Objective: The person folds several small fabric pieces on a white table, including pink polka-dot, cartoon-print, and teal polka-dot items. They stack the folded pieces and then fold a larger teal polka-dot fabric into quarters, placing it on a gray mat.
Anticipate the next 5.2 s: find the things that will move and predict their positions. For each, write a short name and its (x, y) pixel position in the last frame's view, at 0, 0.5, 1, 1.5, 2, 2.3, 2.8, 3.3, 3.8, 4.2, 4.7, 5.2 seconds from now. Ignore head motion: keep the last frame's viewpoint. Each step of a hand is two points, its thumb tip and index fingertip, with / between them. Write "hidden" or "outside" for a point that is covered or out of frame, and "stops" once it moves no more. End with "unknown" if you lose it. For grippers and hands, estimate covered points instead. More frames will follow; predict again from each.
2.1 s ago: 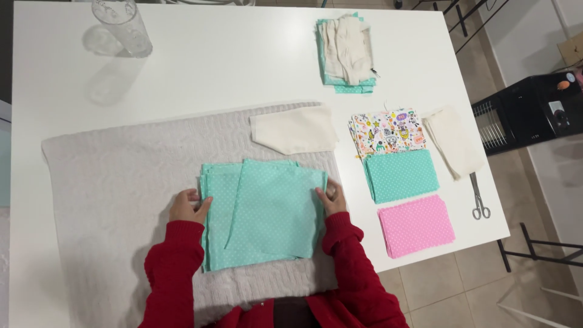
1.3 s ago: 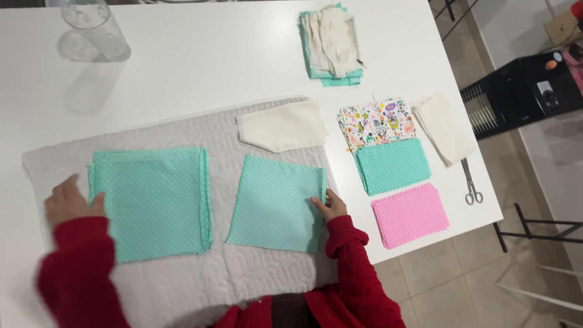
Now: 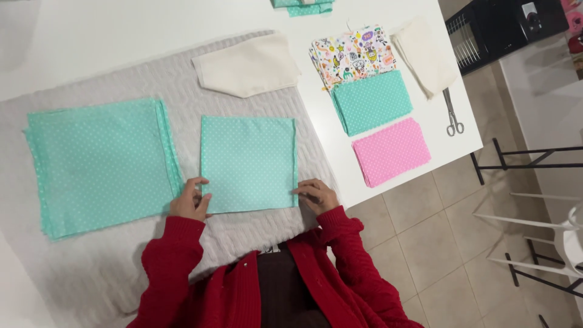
teal polka-dot fabric piece: (249, 165) (253, 177) (246, 187) (246, 190) (248, 193) stops
left hand: (209, 196)/(207, 185) (220, 215)/(214, 204) (196, 152)/(189, 137) (196, 154)/(195, 151) (196, 157)/(199, 157) (191, 168)/(199, 156) (186, 165)/(200, 157) (184, 164)/(200, 155) (196, 158)/(195, 154) (193, 156)/(193, 158) (196, 160)/(196, 159) (200, 160)/(195, 159)
right hand: (298, 197)/(293, 194) (304, 198)/(300, 193) (282, 137)/(283, 127) (283, 142)/(281, 136) (290, 144)/(283, 144) (291, 143)/(282, 145) (292, 142)/(283, 146) (292, 144)/(283, 145) (286, 147)/(282, 144) (287, 147)/(283, 144) (287, 147)/(285, 146) (282, 150)/(286, 145)

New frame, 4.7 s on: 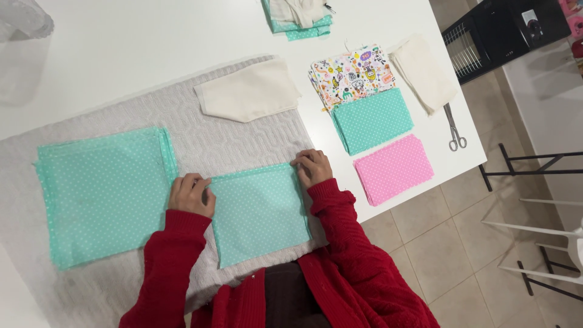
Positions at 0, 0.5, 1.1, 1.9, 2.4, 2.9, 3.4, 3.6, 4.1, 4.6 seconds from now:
teal polka-dot fabric piece: (260, 214) (260, 215) (258, 206) (251, 167) (260, 158) (257, 200) (254, 192) stops
left hand: (208, 184)/(208, 183) (211, 183)/(206, 182) (209, 178)/(201, 174) (253, 181)/(256, 182) (251, 183)/(243, 177) (223, 165)/(213, 159) stops
right hand: (297, 167)/(294, 166) (292, 169)/(295, 164) (298, 167)/(300, 162) (262, 179)/(265, 180) (270, 187)/(262, 181) (280, 214)/(279, 206) (280, 208)/(282, 202) (281, 208)/(283, 202) (280, 212)/(284, 203) (284, 222)/(286, 215)

